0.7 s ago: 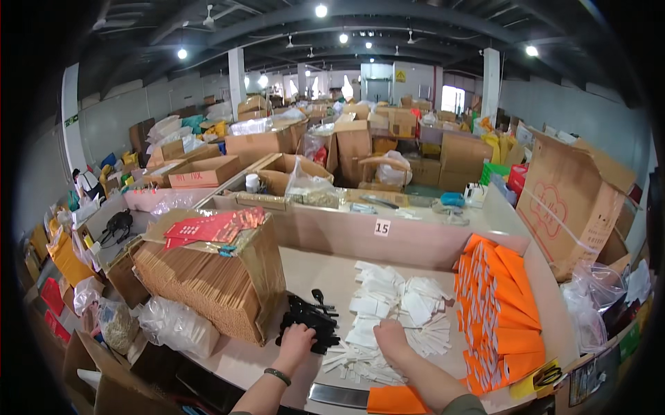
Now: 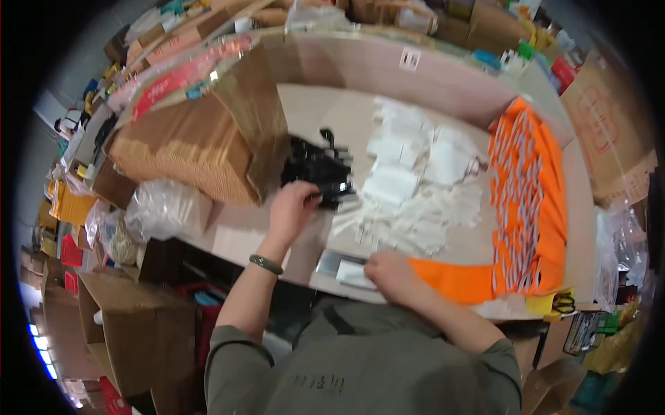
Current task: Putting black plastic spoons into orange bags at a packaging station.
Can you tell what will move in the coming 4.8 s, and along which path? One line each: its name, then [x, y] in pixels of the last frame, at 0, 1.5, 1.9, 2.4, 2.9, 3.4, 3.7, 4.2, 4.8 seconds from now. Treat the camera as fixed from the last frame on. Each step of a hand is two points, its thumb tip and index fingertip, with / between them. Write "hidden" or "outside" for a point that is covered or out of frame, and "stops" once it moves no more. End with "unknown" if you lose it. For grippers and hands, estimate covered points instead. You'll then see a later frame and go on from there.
metal loading tray: [338, 269] [338, 269] [338, 269] [338, 269] [338, 269] [338, 269] [356, 279] [406, 276] [380, 274]
orange bag: [447, 280] [461, 290] [460, 290] [465, 293] [457, 275] [455, 283] [428, 283] hidden hidden
black plastic spoon: [324, 195] [357, 261] [357, 261] [357, 261] [357, 261] hidden hidden hidden hidden
wooden chopsticks: hidden hidden hidden [199, 165] [339, 256] hidden hidden hidden hidden
white napkin and toothpick packet: [354, 274] [376, 262] [376, 262] [376, 262] [376, 262] hidden hidden hidden hidden
left hand: [316, 201]/[314, 193] [322, 225]/[324, 223] [216, 150]/[213, 150] [195, 209]/[201, 208] [298, 248]/[298, 245] [381, 283]/[379, 266] [347, 291]/[350, 264] [380, 311]/[388, 291] [350, 299]/[350, 265]
right hand: [367, 276]/[372, 274] [370, 282]/[367, 265] [371, 283]/[367, 267] [380, 290]/[376, 277] [390, 287]/[382, 273] [382, 296]/[390, 276] [365, 296]/[356, 283] [453, 281]/[459, 264] [400, 276]/[409, 283]

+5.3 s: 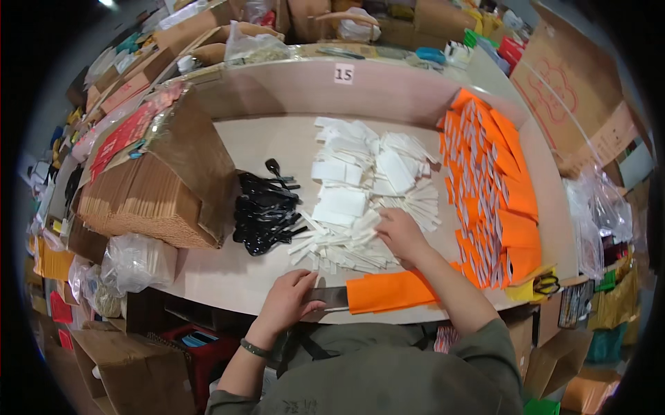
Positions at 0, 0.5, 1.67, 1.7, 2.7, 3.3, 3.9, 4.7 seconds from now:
metal loading tray: [329, 299] [310, 300] [310, 300] [310, 300] [310, 300] [310, 300] [310, 300] [301, 304]
orange bag: [395, 292] [395, 292] [410, 290] [409, 290] [405, 284] [410, 289] [406, 292] [316, 312]
black plastic spoon: hidden [276, 237] [260, 248] [261, 248] [307, 300] [307, 300] [307, 300] hidden
wooden chopsticks: hidden hidden hidden hidden hidden [151, 188] [314, 291] hidden
white napkin and toothpick packet: [366, 221] [340, 208] [322, 297] [322, 297] [322, 297] [322, 297] [322, 297] hidden
left hand: [320, 304]/[317, 275] [281, 239]/[278, 230] [269, 252]/[264, 245] [270, 252]/[264, 246] [162, 195]/[162, 191] [156, 211]/[155, 207] [286, 298]/[285, 292] [311, 313]/[292, 295]
right hand: [380, 232]/[380, 226] [361, 209]/[364, 210] [359, 308]/[365, 296] [358, 311]/[364, 299] [341, 307]/[330, 296] [352, 309]/[339, 300] [349, 315]/[336, 304] [318, 318]/[320, 307]

